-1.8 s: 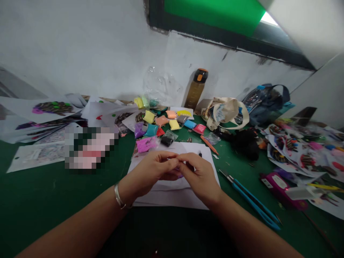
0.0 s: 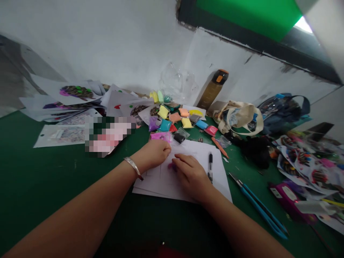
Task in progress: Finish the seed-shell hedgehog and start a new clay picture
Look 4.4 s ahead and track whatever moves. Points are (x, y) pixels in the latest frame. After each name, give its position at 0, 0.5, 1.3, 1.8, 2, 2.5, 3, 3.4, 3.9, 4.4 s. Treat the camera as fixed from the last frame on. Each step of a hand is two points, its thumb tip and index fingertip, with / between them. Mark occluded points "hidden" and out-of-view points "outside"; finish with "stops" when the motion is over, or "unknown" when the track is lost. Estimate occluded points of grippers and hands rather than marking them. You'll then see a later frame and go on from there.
left hand: (170, 151)/(165, 158) (170, 151)/(167, 159) (170, 151)/(168, 159) (168, 151)/(171, 155) (168, 150)/(171, 154) stops
right hand: (179, 167)/(170, 161) (174, 178)/(168, 169) (173, 179)/(170, 167) (171, 180)/(169, 164) (171, 180)/(170, 160) (169, 187)/(166, 168) (173, 187)/(169, 168) (176, 185)/(172, 168) (174, 188)/(169, 172) (174, 191)/(169, 176)

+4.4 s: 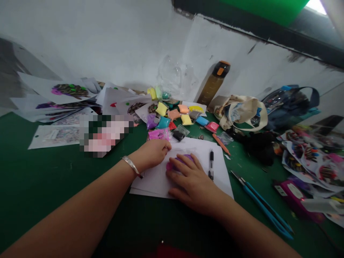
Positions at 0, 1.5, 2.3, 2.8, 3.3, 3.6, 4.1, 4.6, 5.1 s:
right hand: (172, 192)/(167, 176) (171, 181)/(170, 159) (176, 177)/(172, 163) (175, 180)/(172, 165) (177, 181)/(173, 168) (178, 181)/(174, 170) (179, 179)/(173, 168) (177, 177)/(173, 166) (176, 175)/(173, 161)

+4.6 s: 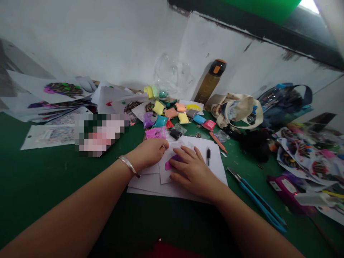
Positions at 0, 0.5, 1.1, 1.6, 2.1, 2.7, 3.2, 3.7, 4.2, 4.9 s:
right hand: (173, 176)/(170, 164) (173, 174)/(170, 160) (173, 182)/(169, 163) (168, 188)/(166, 165) (169, 190)/(165, 165) (174, 184)/(169, 165) (172, 188)/(167, 167) (170, 188)/(167, 166) (168, 189)/(166, 164) (174, 186)/(171, 165)

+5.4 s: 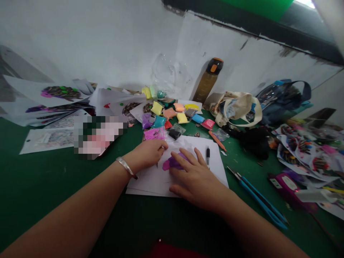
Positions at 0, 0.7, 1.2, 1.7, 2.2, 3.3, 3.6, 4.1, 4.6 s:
left hand: (163, 148)/(168, 148) (165, 157)/(170, 155) (166, 157)/(171, 157) (165, 155)/(171, 155) (157, 151)/(169, 148) (163, 150)/(169, 147) stops
right hand: (172, 188)/(171, 174) (179, 169)/(171, 167) (206, 149)/(198, 145) (190, 162)/(185, 160) (194, 160)/(188, 156) (200, 135)/(197, 134) (201, 135)/(197, 135) (205, 133)/(203, 134) (197, 156)/(191, 155)

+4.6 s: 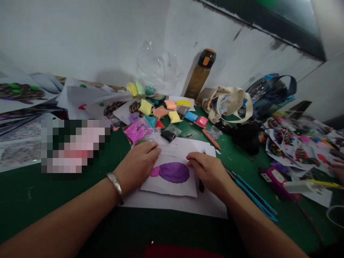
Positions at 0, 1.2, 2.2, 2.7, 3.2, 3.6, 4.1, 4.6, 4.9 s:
right hand: (192, 160)/(185, 159) (184, 161)/(179, 163) (177, 159)/(173, 163) (174, 160)/(170, 163) (169, 160)/(166, 164) (166, 161)/(165, 166) (163, 162)/(162, 167) (163, 162)/(161, 167) (169, 162)/(166, 166)

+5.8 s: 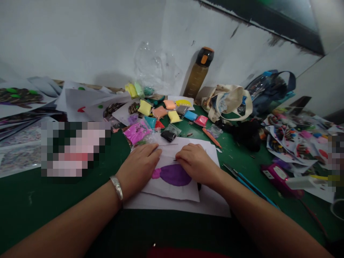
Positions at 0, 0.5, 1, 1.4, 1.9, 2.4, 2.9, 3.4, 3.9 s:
right hand: (179, 159)/(177, 162) (185, 162)/(183, 166) (188, 163)/(186, 167) (191, 165)/(189, 169) (191, 166)/(188, 169) (192, 167)/(188, 169) (192, 166)/(189, 168) (193, 167)/(190, 170) (193, 167)/(192, 170)

